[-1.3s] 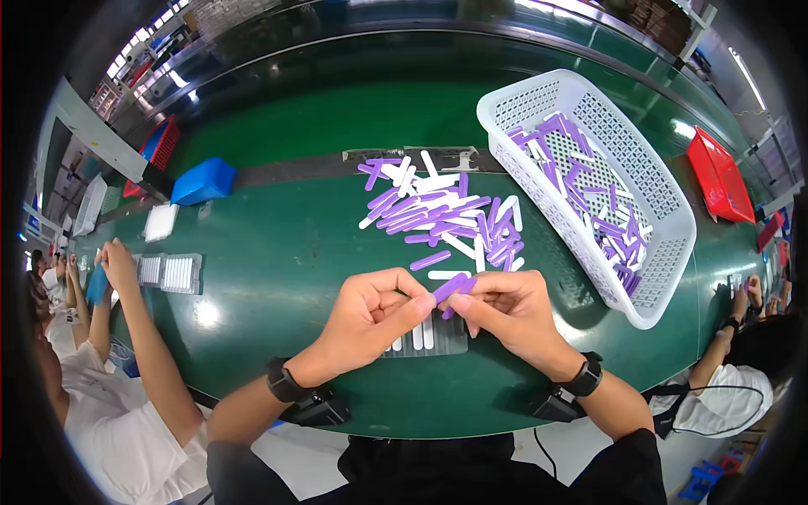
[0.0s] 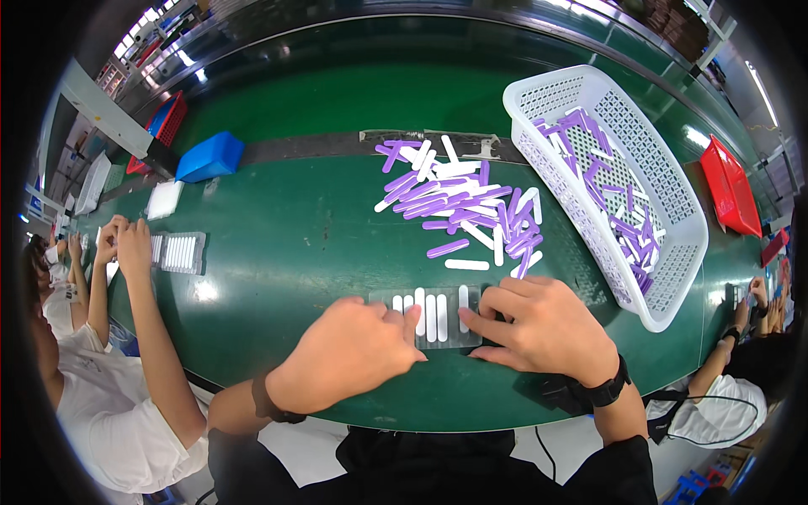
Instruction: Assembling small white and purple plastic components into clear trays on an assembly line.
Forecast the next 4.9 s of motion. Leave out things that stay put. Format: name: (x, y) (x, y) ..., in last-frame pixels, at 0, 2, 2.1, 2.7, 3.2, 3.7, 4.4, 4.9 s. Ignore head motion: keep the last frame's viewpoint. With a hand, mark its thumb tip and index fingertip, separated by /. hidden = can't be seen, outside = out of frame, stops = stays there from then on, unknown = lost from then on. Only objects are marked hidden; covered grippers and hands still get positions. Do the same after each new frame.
clear plastic tray: (427, 318) (427, 318) (427, 318) (424, 321) (392, 325) (223, 273) (184, 264) (184, 264)
purple and white stick: (419, 311) (421, 318) (421, 318) (421, 318) (401, 314) (244, 256) hidden hidden
purple and white stick: (463, 308) (465, 317) (465, 317) (465, 317) (445, 313) (274, 259) hidden hidden
purple and white stick: (448, 249) (409, 258) (407, 261) (388, 317) (362, 316) (212, 264) hidden hidden
purple and white stick: (467, 265) (468, 285) (466, 289) (453, 317) (434, 312) (267, 258) hidden hidden
left hand: (411, 356)/(402, 317) (398, 245)/(378, 262) (399, 247)/(385, 260) (396, 322)/(386, 296) (367, 352)/(362, 327) (268, 332)/(260, 324) (355, 350)/(350, 335) (382, 156)/(382, 164)
right hand: (484, 350)/(482, 322) (483, 293)/(485, 289) (480, 302)/(483, 297) (469, 355)/(466, 329) (443, 344)/(431, 292) (272, 282)/(266, 230) (402, 292)/(395, 242) (510, 230)/(515, 213)

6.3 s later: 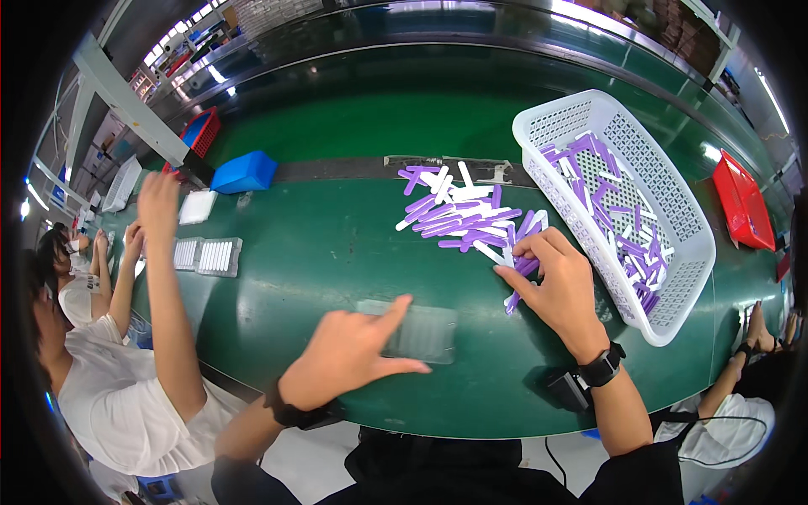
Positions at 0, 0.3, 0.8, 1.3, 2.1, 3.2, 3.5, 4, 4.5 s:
clear plastic tray: (410, 332) (435, 330) stops
purple and white stick: hidden hidden (428, 256) (437, 262) (442, 311) (446, 337) (438, 331) stops
purple and white stick: hidden hidden (483, 276) (481, 278) (474, 334) (466, 335) (458, 331) stops
purple and white stick: hidden hidden hidden hidden hidden (438, 254) (438, 254) (433, 263) (433, 273)
purple and white stick: hidden hidden hidden (488, 260) (488, 260) (488, 260) (488, 260) (496, 260) (504, 259)
left hand: (419, 370)/(396, 302) (474, 272)/(451, 247) (409, 263)/(406, 265) (426, 264)/(427, 280) (442, 320)/(417, 326) (406, 373)/(435, 343) (436, 291)/(434, 282) (425, 267)/(422, 262) (424, 276)/(421, 267)
right hand: (507, 270)/(523, 259) (510, 269)/(518, 264) (496, 282)/(493, 266) (495, 287)/(491, 274) (473, 322)/(476, 316) (481, 367)/(486, 350) (477, 331)/(488, 324) (508, 270)/(514, 257) (516, 268)/(517, 268)

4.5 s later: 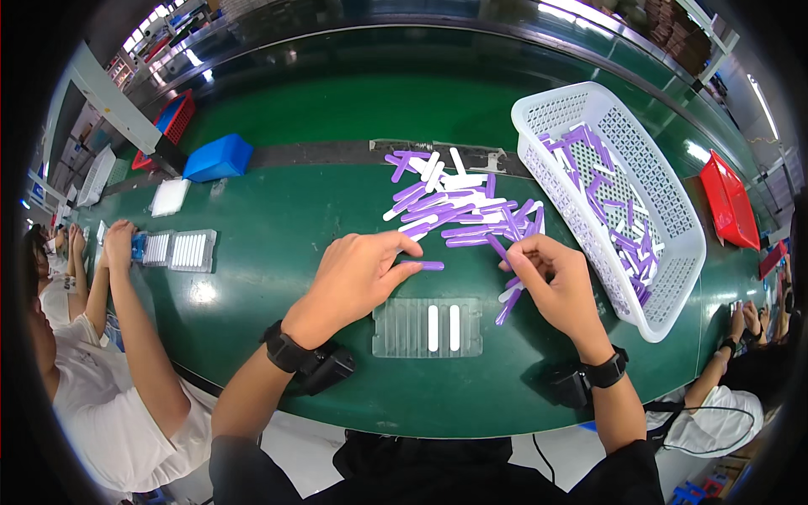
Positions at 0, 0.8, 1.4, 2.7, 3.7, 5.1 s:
purple and white stick: (424, 265) (433, 254) (438, 258) (423, 317) (429, 322) (427, 331)
purple and white stick: (500, 251) (497, 258) (486, 265) hidden hidden hidden
purple and white stick: hidden hidden hidden hidden (522, 309) (463, 288)
left hand: (413, 268)/(410, 259) (418, 267)/(415, 275) (418, 270)/(425, 274) (417, 367)/(412, 321) (422, 367)/(415, 338) (447, 295)/(443, 283)
right hand: (511, 260)/(512, 260) (512, 269)/(501, 272) (499, 278)/(488, 277) (489, 326)/(489, 295) (520, 307)/(524, 290) (481, 300)/(474, 281)

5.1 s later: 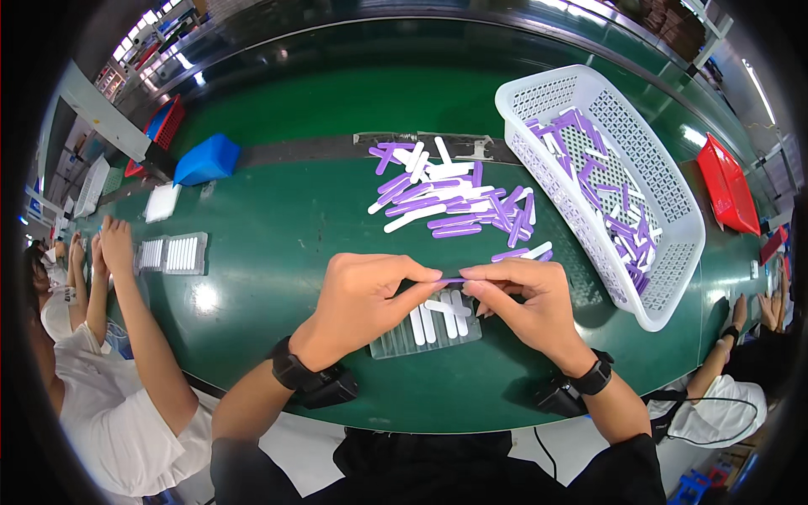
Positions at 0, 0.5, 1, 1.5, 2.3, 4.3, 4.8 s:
purple and white stick: (452, 280) (455, 291) (456, 284) (461, 274) (447, 308) hidden hidden
purple and white stick: hidden (449, 292) (449, 285) (443, 279) (392, 326) (382, 329) (397, 325)
left hand: (436, 287)/(431, 276) (438, 304)/(437, 280) (434, 298)/(437, 272) (432, 293)/(436, 262) (392, 315)/(373, 314) (384, 352)/(385, 330) (392, 211)/(383, 199)
right hand: (471, 292)/(463, 273) (471, 307)/(463, 283) (476, 298)/(478, 280) (488, 281)/(475, 267) (490, 310)/(485, 298) unknown

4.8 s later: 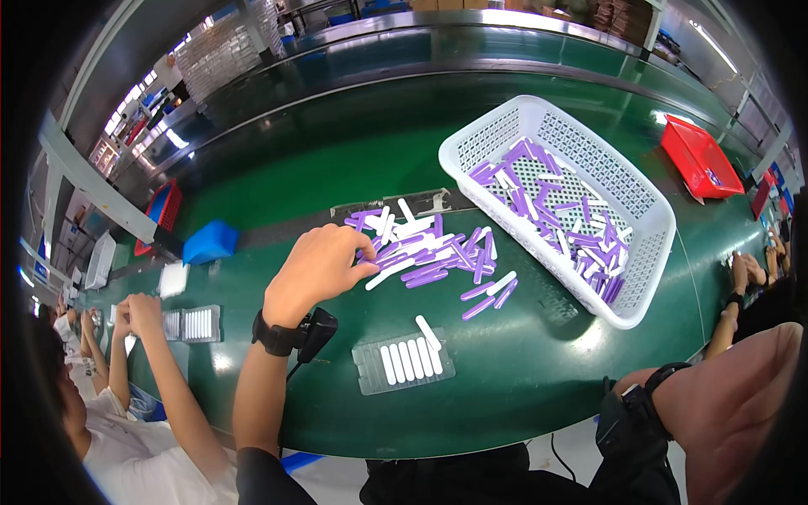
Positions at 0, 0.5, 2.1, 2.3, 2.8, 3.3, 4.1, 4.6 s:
purple and white stick: hidden hidden (441, 214) (443, 205) (436, 199) (433, 210) (423, 239) hidden
purple and white stick: hidden hidden hidden (410, 242) (398, 210) (413, 217) (407, 225) (363, 316)
left hand: (376, 267)/(367, 259) (384, 271)/(377, 268) (397, 265)/(394, 260) (397, 253)/(394, 253) (390, 232)/(394, 230) (396, 237)/(401, 238) (390, 234)/(396, 242) (355, 309)/(360, 313)

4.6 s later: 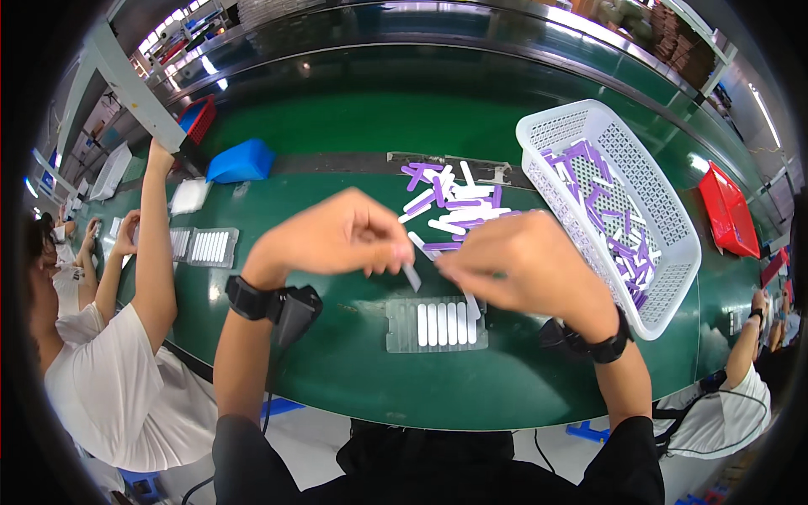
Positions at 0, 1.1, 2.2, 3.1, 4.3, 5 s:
clear plastic tray: (437, 324) (437, 324) (329, 246) (258, 242) stops
clear plastic tray: hidden hidden (272, 334) (443, 344) (442, 332) (442, 332)
purple and white stick: (409, 271) (402, 337) hidden hidden hidden hidden
purple and white stick: hidden hidden hidden hidden (445, 271) (456, 290)
left hand: (405, 262)/(405, 268) (398, 372)/(406, 344) (302, 354)/(270, 322) (443, 358)/(429, 325) (428, 275)/(416, 271) (428, 289)/(421, 295)
right hand: (460, 275)/(465, 271) (463, 325)/(457, 308) (353, 274)/(347, 220) (508, 271)/(510, 256) (502, 279)/(509, 267) (509, 265)/(504, 263)

